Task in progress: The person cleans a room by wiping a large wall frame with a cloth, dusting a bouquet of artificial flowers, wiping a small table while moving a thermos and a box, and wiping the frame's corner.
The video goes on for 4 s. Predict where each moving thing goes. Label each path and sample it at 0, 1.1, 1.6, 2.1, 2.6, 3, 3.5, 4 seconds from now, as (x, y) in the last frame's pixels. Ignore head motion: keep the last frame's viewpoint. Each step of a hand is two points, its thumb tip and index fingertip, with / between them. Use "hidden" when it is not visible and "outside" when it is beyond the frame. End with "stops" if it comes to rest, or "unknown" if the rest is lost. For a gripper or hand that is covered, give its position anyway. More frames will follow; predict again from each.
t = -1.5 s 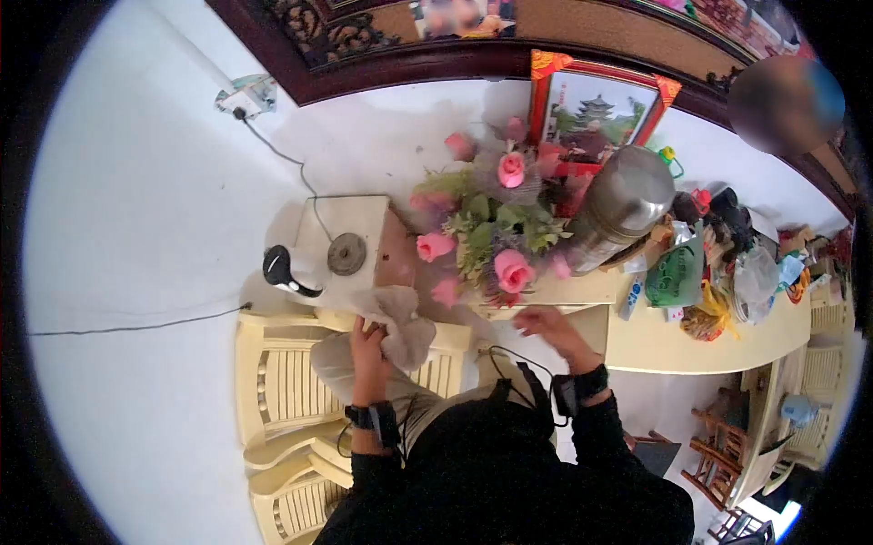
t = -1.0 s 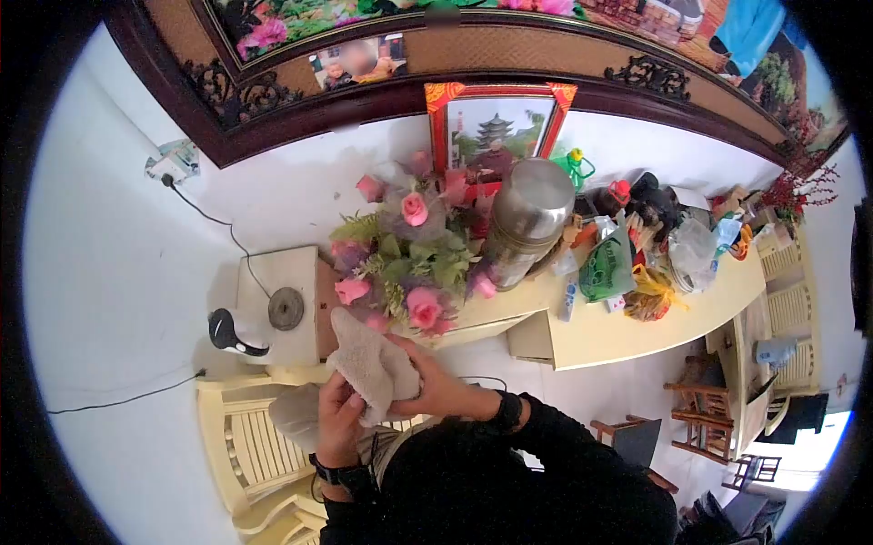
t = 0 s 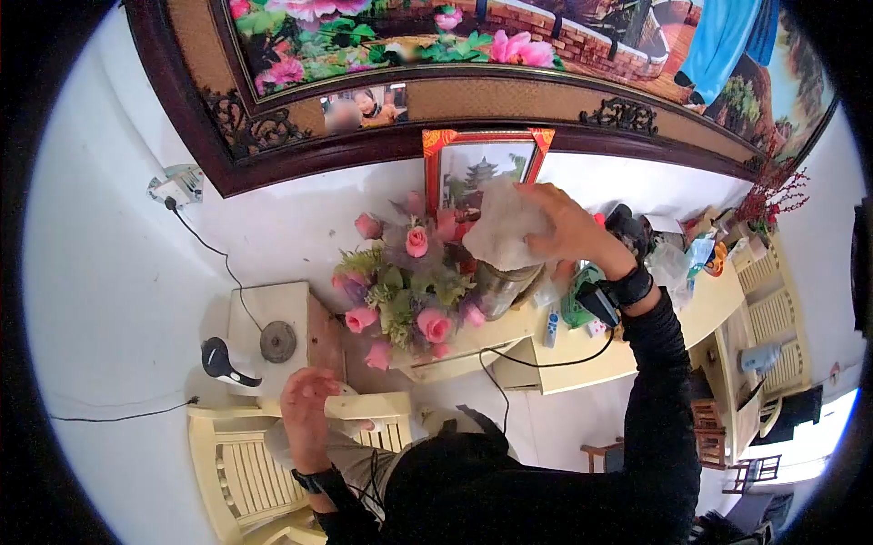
left hand: (305, 391)/(314, 370) (388, 329)/(380, 315) (358, 318)/(351, 312) (363, 352)/(365, 347) (364, 352)/(366, 340) (355, 353)/(358, 344) (377, 351)/(383, 341) (327, 371)/(329, 359)
right hand: (531, 242)/(519, 189) (406, 350)/(416, 306) (381, 341)/(390, 312) (446, 316)/(456, 282) (406, 340)/(404, 310) (381, 339)/(404, 303) (395, 322)/(400, 301) (411, 319)/(405, 308)

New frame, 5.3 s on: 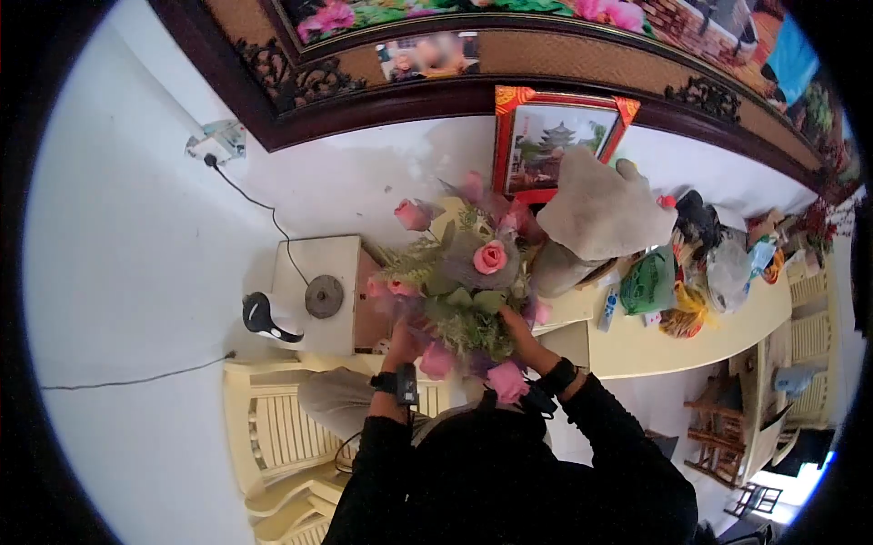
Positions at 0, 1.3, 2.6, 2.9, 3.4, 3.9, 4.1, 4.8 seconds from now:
bouquet of pink artificial roses: (464, 293) (468, 338) (564, 372) (599, 390) (655, 363) (651, 331) (643, 326) (631, 335)
left hand: (414, 310)/(422, 307) (430, 367)/(431, 357) (514, 371)/(517, 359) (547, 381)/(552, 361) (506, 331)/(522, 334) (482, 342)/(497, 341) (470, 339)/(485, 336) (443, 338)/(457, 333)
right hand: (497, 312)/(487, 303) (517, 386)/(507, 356) (595, 408)/(579, 408) (612, 435)/(603, 431) (649, 395)/(643, 385) (637, 356)/(630, 350) (628, 347)/(621, 343) (619, 384)/(618, 387)

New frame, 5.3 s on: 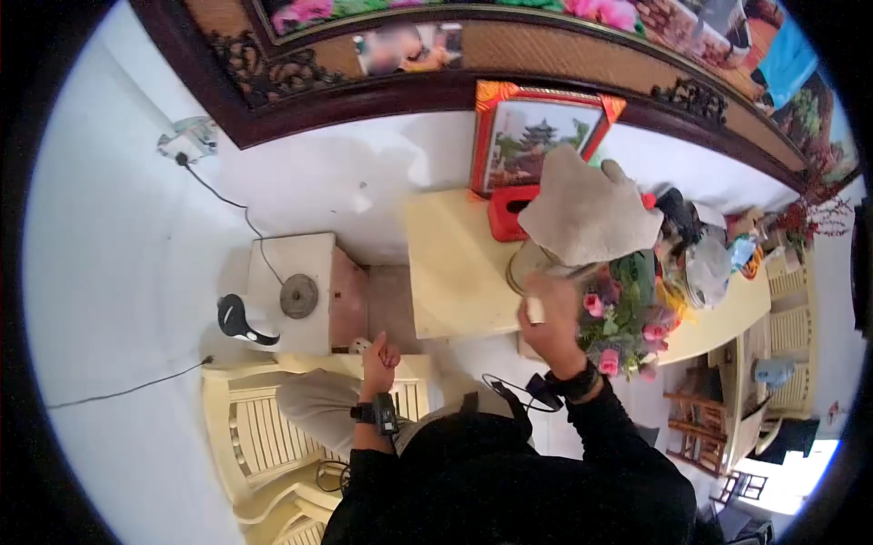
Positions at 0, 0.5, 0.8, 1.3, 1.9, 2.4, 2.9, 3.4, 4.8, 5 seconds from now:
beige cleaning cloth: (589, 207) (573, 205) (587, 191) (693, 192) (380, 383) (247, 462) (238, 456) (246, 426) (431, 229) (451, 239)
left hand: (379, 334)/(380, 354) (358, 344)/(364, 338) (363, 345)/(369, 344) (372, 344)/(376, 339) (376, 377)/(377, 361) (218, 456)/(229, 448) (212, 458)/(217, 446) (220, 432)/(225, 414) (431, 238)/(428, 216) (435, 241)/(435, 225)
right hand: (526, 302)/(529, 285) (591, 192)/(602, 174) (607, 167)/(611, 161) (764, 253)/(746, 241) (446, 336)/(441, 323) (482, 306)/(481, 295) (480, 304)/(480, 297) (481, 306)/(481, 299) (462, 288)/(474, 274) (462, 289)/(476, 273)

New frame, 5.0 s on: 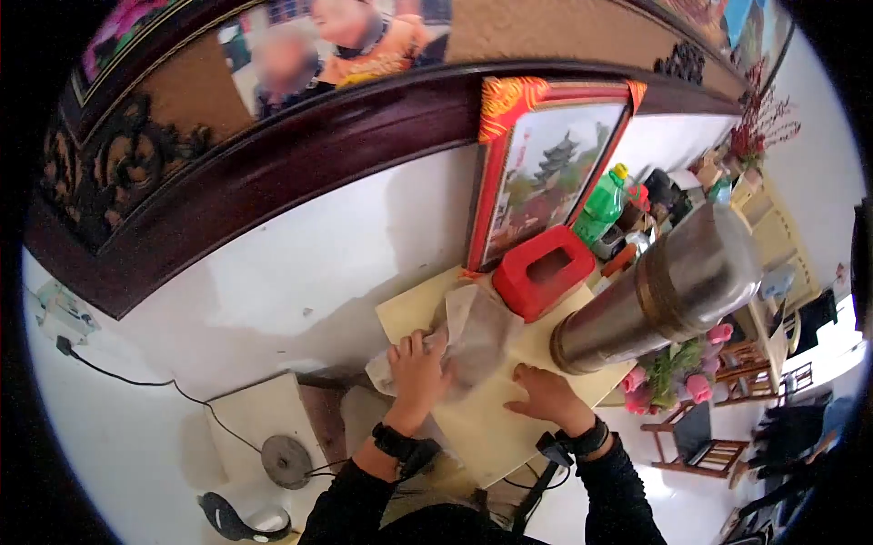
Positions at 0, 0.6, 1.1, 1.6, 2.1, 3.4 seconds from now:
beige cleaning cloth: (457, 341) (465, 346) (483, 407) (477, 372) (449, 326) (392, 392)
red tissue box: (543, 271) (543, 271) (543, 271) (543, 271) (543, 271) (541, 292)
left hand: (447, 361)/(438, 338) (443, 356)/(438, 326) (452, 435)/(453, 416) (459, 387)/(460, 370) (452, 377)/(452, 348) (347, 405)/(367, 382)
right hand: (510, 407)/(518, 378) (479, 370)/(486, 338) (473, 456)/(487, 430) (537, 416)/(543, 393) (494, 395)/(514, 355) (507, 308)/(516, 277)

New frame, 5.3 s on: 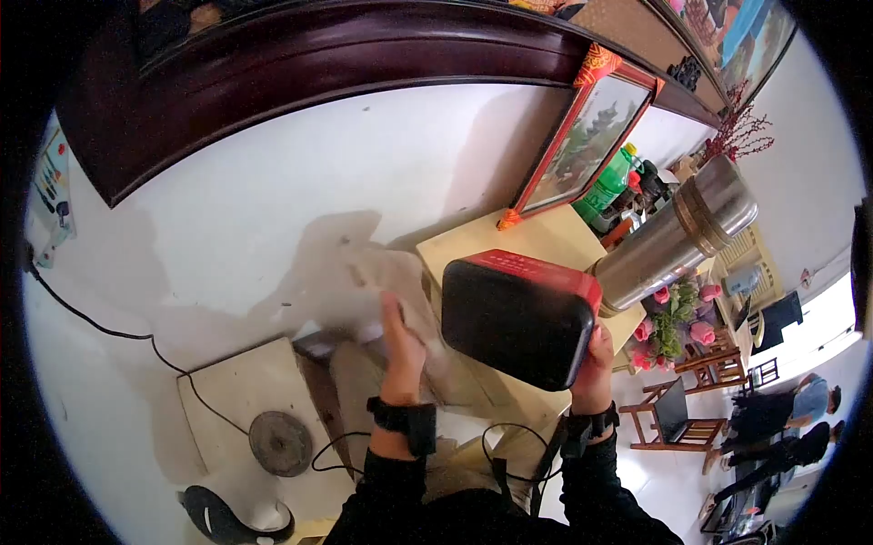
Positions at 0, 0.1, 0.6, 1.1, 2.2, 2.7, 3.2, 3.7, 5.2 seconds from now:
beige cleaning cloth: (396, 293) (394, 290) (433, 288) (502, 347) (440, 321) (421, 329) (416, 317) (421, 370) (366, 404)
red tissue box: (520, 317) (532, 306) (529, 327) (557, 300) (526, 333) (487, 341) (480, 334) (528, 310) (278, 379)
left hand: (392, 301)/(400, 279) (394, 324)/(410, 298) (457, 312)/(461, 290) (520, 391)/(533, 367) (453, 334)/(493, 314) (413, 336)/(462, 321) (438, 360)/(452, 344) (398, 360)/(412, 345) (365, 383)/(373, 372)
right hand: (598, 329)/(571, 300) (594, 320)/(573, 294) (583, 369)/(563, 334) (583, 361)/(577, 332) (564, 397)/(577, 357) (521, 415)/(526, 369) (507, 410)/(511, 367) (550, 381)/(563, 331) (296, 355)/(275, 327)

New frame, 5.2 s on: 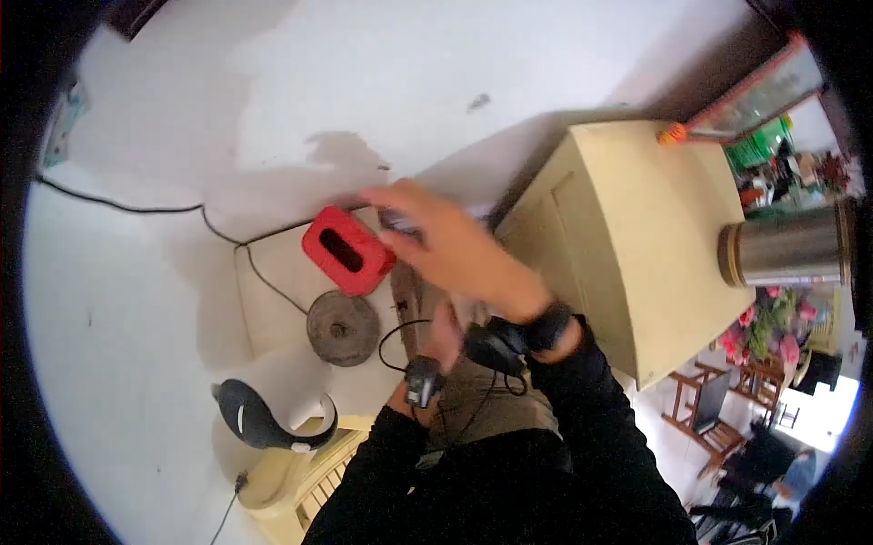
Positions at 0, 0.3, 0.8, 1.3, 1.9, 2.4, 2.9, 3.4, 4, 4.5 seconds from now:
beige cleaning cloth: (457, 302) (511, 215) (669, 262) (663, 177) (656, 180) (660, 185) (657, 268) (670, 290) (705, 322) (756, 280)
left hand: (463, 278)/(473, 264) (468, 215)/(488, 192) (655, 322)/(685, 299) (644, 223)/(664, 200) (627, 218)/(647, 195) (620, 227)/(654, 205) (658, 353)/(680, 329) (624, 308)/(640, 290) (659, 352)/(685, 327) (662, 316)/(691, 295)
right hand: (398, 239)/(374, 195) (702, 287)/(711, 251) (723, 317)/(735, 289) (696, 320)/(717, 295) (708, 319)/(718, 308) (719, 315)/(719, 309) (701, 325)/(703, 321) (652, 339)/(670, 311) (732, 335)/(739, 315) (732, 310)/(777, 267)

